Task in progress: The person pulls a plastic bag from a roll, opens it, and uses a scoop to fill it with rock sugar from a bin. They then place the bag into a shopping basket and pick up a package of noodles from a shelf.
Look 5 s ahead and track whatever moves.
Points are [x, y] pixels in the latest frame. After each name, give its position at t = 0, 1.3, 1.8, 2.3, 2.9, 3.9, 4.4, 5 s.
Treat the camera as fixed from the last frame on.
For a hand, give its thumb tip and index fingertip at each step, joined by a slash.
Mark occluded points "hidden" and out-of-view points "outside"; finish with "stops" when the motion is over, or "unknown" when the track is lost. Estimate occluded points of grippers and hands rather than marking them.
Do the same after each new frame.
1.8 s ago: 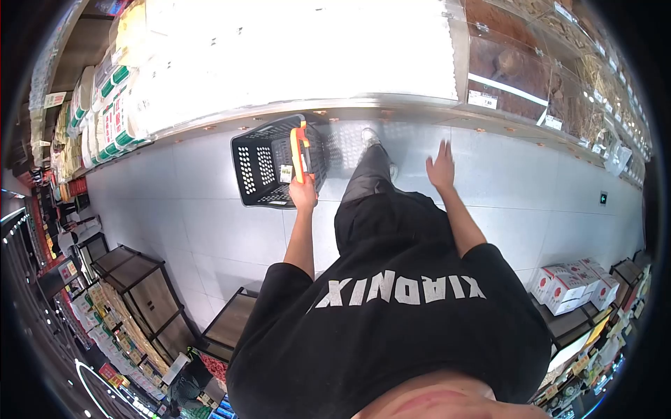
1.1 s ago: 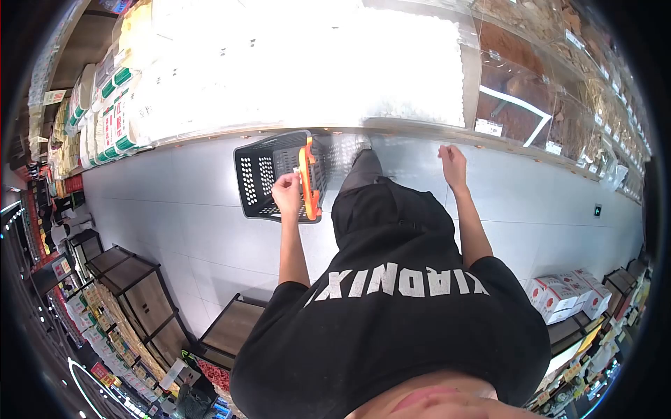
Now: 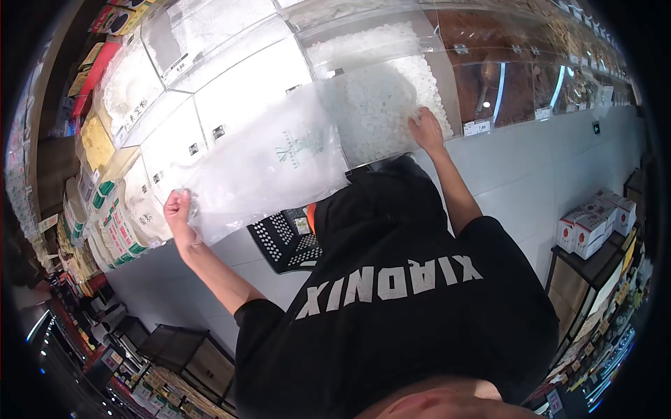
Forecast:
clear plastic bag: [267, 168] [346, 126] [383, 122] [390, 108] [374, 104] [379, 121] [381, 108] [407, 95]
translucent plastic scoop: hidden hidden [404, 92] [402, 93] [397, 87] [413, 90] [431, 99] [399, 93]
left hand: [185, 192]/[187, 195] [320, 110]/[315, 131] [346, 95]/[339, 104] [357, 96]/[350, 103] [348, 97]/[337, 93] [376, 108]/[365, 106] [415, 89]/[407, 87] [456, 105]/[455, 100]
right hand: [411, 120]/[421, 110] [359, 157]/[357, 152] [421, 110]/[425, 105] [414, 119]/[418, 109] [407, 95]/[417, 102] [430, 105]/[436, 121] [451, 118]/[457, 136] [413, 117]/[414, 116]

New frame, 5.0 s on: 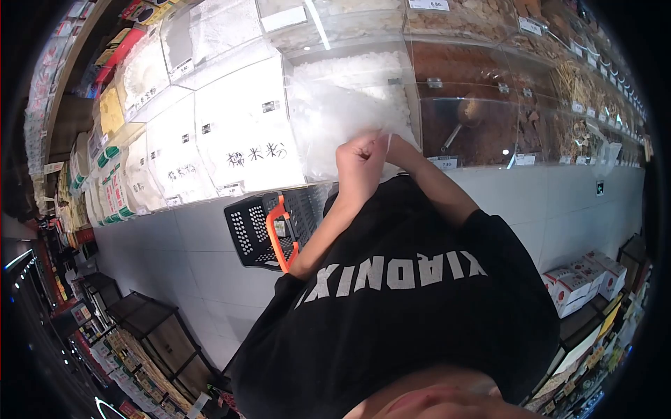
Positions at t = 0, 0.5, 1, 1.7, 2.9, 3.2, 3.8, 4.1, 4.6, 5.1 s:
clear plastic bag: [333, 124] [332, 135] [325, 132] [312, 144] [349, 131] [344, 127] [337, 128] [356, 143] [368, 133] [354, 132]
translucent plastic scoop: [351, 120] [362, 125] [388, 121] [390, 129] [384, 140] [349, 113] [347, 102] [372, 126] [395, 115] [360, 129]
left hand: [381, 137]/[385, 132] [286, 129]/[293, 119] [269, 131]/[276, 122] [253, 146]/[258, 142] [322, 111]/[321, 113] [317, 117]/[318, 114] [317, 135]/[308, 141] [322, 134]/[326, 142] [326, 121]/[337, 118] [316, 120]/[326, 112]
right hand: [359, 144]/[364, 144] [401, 146]/[413, 147] [424, 151]/[425, 163] [401, 146]/[407, 156] [397, 149]/[407, 158] [364, 116]/[375, 123] [357, 112]/[354, 115] [383, 136]/[387, 147] [413, 134]/[416, 153] [397, 153]/[410, 171]

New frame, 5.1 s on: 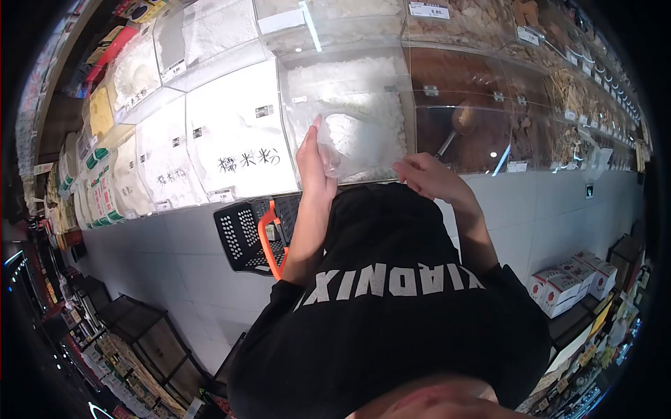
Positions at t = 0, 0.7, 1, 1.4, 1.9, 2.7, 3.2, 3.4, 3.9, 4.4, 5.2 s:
clear plastic bag: [351, 141] [323, 151] [322, 151] [313, 143] [311, 144] [318, 140] [330, 137] [333, 144] [323, 146] [322, 131] [327, 135]
translucent plastic scoop: [359, 139] [323, 142] [336, 148] [400, 148] [390, 144] [381, 141] [351, 124] [352, 132] [362, 134] [388, 121] [332, 137]
left hand: [313, 129]/[323, 120] [285, 140]/[299, 125] [270, 140]/[281, 127] [251, 140]/[264, 142] [254, 146]/[257, 136] [266, 139]/[270, 132] [282, 137]/[289, 128] [286, 145]/[292, 135] [275, 144]/[285, 133] [285, 133]/[297, 123] [284, 123]/[298, 111]
right hand: [395, 164]/[407, 182] [343, 159]/[351, 158] [374, 166]/[386, 162] [424, 172]/[425, 167] [405, 162]/[410, 162] [397, 161]/[397, 161] [358, 128]/[362, 129] [358, 134]/[361, 134] [374, 143]/[378, 158] [404, 154]/[401, 172] [344, 161]/[358, 158]

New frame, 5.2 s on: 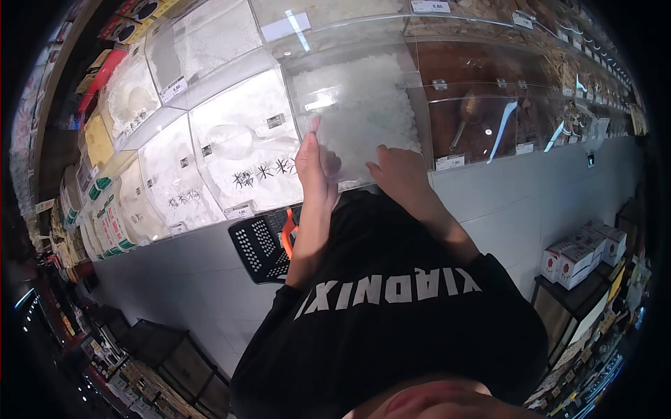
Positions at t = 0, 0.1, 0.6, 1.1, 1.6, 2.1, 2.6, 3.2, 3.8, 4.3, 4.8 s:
clear plastic bag: [354, 141] [347, 142] [339, 150] [340, 155] [347, 161] [355, 148] [377, 127] [345, 131] [352, 140] [347, 152] [346, 142]
translucent plastic scoop: [356, 141] [359, 145] [419, 135] [372, 122] [346, 104] [394, 129] [401, 134] [363, 136] [380, 140] [366, 126] [401, 120]
left hand: [311, 134]/[321, 119] [300, 140]/[311, 124] [278, 161]/[291, 145] [285, 168]/[295, 152] [304, 177]/[301, 161] [325, 163]/[314, 139] [339, 119]/[343, 101] [306, 130]/[313, 112] [313, 140]/[303, 126] [325, 169]/[293, 159] [327, 163]/[299, 132]
right hand: [371, 165]/[384, 160] [378, 165]/[393, 159] [441, 160]/[446, 168] [384, 136]/[392, 149] [361, 113]/[366, 125] [411, 145]/[416, 161] [419, 165]/[428, 175] [399, 166]/[408, 155] [391, 145]/[400, 152] [382, 128]/[390, 139] [425, 138]/[426, 152]

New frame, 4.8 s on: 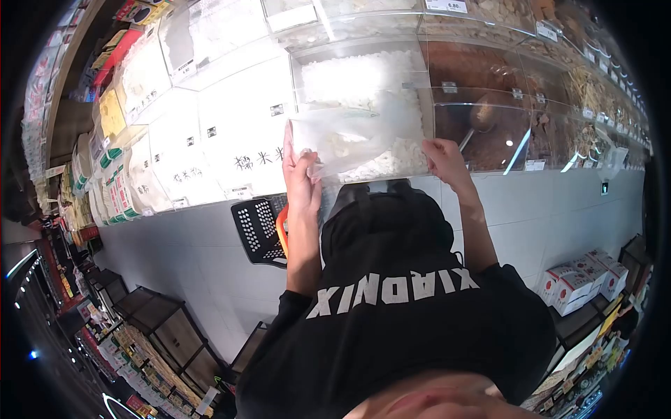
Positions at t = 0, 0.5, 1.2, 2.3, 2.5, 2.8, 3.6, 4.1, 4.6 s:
clear plastic bag: [338, 138] [340, 133] [344, 138] [352, 165] [360, 163] [359, 155] [322, 171] [283, 238] [229, 290]
translucent plastic scoop: [402, 120] [366, 140] [360, 146] hidden hidden hidden hidden hidden hidden
left hand: [315, 157]/[292, 124] [317, 149]/[305, 108] [306, 151]/[288, 115] [364, 195]/[336, 176] [375, 190]/[353, 193] [372, 178]/[351, 186] [286, 235]/[306, 245] [239, 286]/[259, 292] [201, 335]/[218, 337]
right hand: [424, 142]/[424, 155] [397, 175]/[396, 185] [400, 163]/[406, 162] [359, 135]/[358, 127] [360, 132]/[365, 131] [378, 126]/[382, 126] [361, 119]/[374, 122] [284, 176]/[306, 188] [225, 260]/[245, 262]

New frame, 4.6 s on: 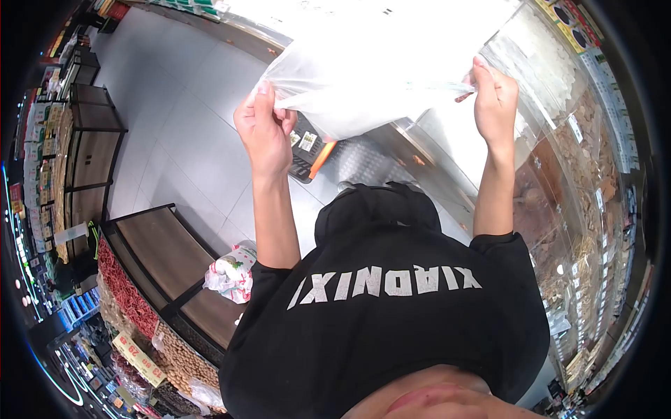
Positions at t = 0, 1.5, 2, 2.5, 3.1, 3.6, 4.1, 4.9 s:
black shopping basket with orange handle: [302, 144] [302, 144] [302, 144] [302, 144] [302, 144] [285, 118] [274, 109] [258, 93]
clear plastic bag: [367, 84] [295, 129] [301, 126] [300, 130] [275, 122] stops
left hand: [260, 81]/[277, 108] [302, 165]/[302, 174] [306, 164]/[307, 169] [308, 161]/[309, 167] [315, 148]/[314, 154] [310, 139]/[314, 147] [299, 139]/[293, 139] [272, 111]/[269, 115]
right hand: [472, 63]/[463, 84] [322, 115]/[324, 116] [332, 119]/[333, 120] [329, 124]/[330, 125] [312, 132]/[317, 129] [314, 133]/[326, 126] [292, 130]/[305, 119] [280, 103]/[282, 100]

